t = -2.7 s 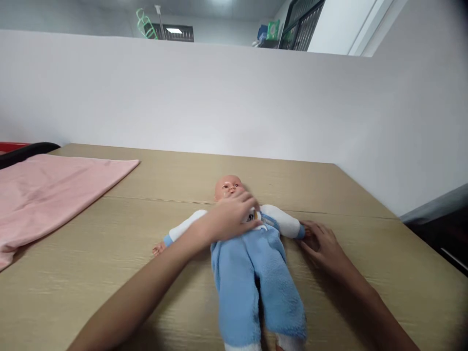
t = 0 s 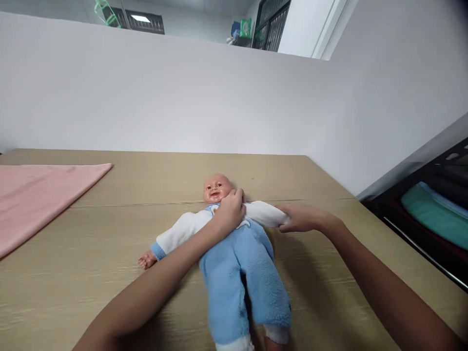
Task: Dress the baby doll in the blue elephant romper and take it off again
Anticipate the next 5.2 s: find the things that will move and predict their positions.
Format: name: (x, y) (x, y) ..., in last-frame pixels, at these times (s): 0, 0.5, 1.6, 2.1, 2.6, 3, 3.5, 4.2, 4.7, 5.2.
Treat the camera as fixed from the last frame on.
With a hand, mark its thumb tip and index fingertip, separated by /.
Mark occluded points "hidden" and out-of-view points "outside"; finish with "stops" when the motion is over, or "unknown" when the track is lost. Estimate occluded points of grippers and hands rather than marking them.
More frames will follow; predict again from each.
blue elephant romper: (240, 261) (240, 262) (238, 259) (238, 259) (235, 253) (235, 254) (235, 257) (235, 254) (233, 252) (229, 256)
left hand: (238, 206)/(245, 203) (240, 214)/(240, 207) (181, 251)/(176, 227) (176, 237)/(168, 225) outside/(229, 334) outside/(221, 347) outside/(271, 347) (263, 323)/(263, 306) (239, 309)/(249, 296) (240, 329)/(244, 325)
right hand: (283, 227)/(272, 222) (279, 223)/(276, 210) (281, 225)/(280, 211) (283, 245)/(283, 227) outside/(283, 305) (282, 339)/(286, 321) (291, 329)/(283, 322) (281, 319)/(279, 315) (278, 332)/(263, 328) (280, 340)/(273, 336)

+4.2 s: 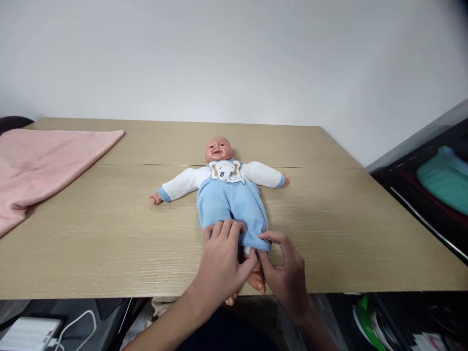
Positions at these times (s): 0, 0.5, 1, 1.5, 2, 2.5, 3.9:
blue elephant romper: (232, 205) (231, 203) (227, 205) (226, 209) (226, 207) (226, 205) (223, 209)
left hand: (248, 246)/(249, 235) (231, 238)/(239, 230) (229, 247)/(232, 245) (224, 246)/(225, 243) (225, 251)/(227, 245) (220, 246)/(228, 241) (218, 244)/(219, 246)
right hand: (263, 244)/(261, 240) (259, 253)/(246, 245) (260, 257)/(254, 252) (251, 267)/(244, 267) (248, 259)/(243, 259) (243, 258)/(238, 257) (242, 260)/(242, 252)

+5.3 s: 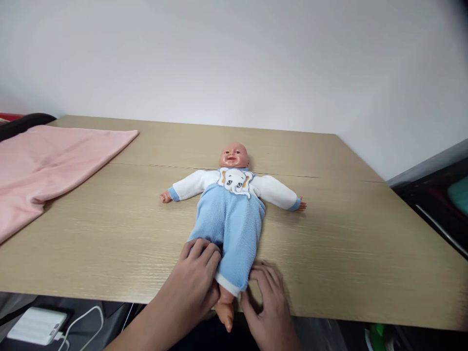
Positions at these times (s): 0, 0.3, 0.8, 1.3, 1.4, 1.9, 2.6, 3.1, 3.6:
baby doll in white outfit: (233, 200) (234, 198) (233, 201) (249, 186) (249, 180) (233, 175) (212, 169) stops
blue elephant romper: (230, 223) (233, 223) (233, 223) (247, 197) (244, 191) (230, 190) (204, 191) (204, 175) (212, 178)
left hand: (213, 278)/(221, 269) (225, 263)/(223, 267) (274, 198)/(282, 177) (295, 161)/(296, 141) (278, 150)/(277, 133) (223, 150)/(222, 141) (198, 153)/(204, 158) (195, 159)/(197, 165) (194, 163)/(194, 163)
right hand: (250, 284)/(244, 284) (275, 271)/(272, 270) (270, 260)/(267, 257) (274, 219)/(272, 211) (269, 213)/(267, 205) (249, 196)/(250, 183) (227, 192)/(229, 172) (227, 167)/(230, 170) (227, 163)/(235, 164)

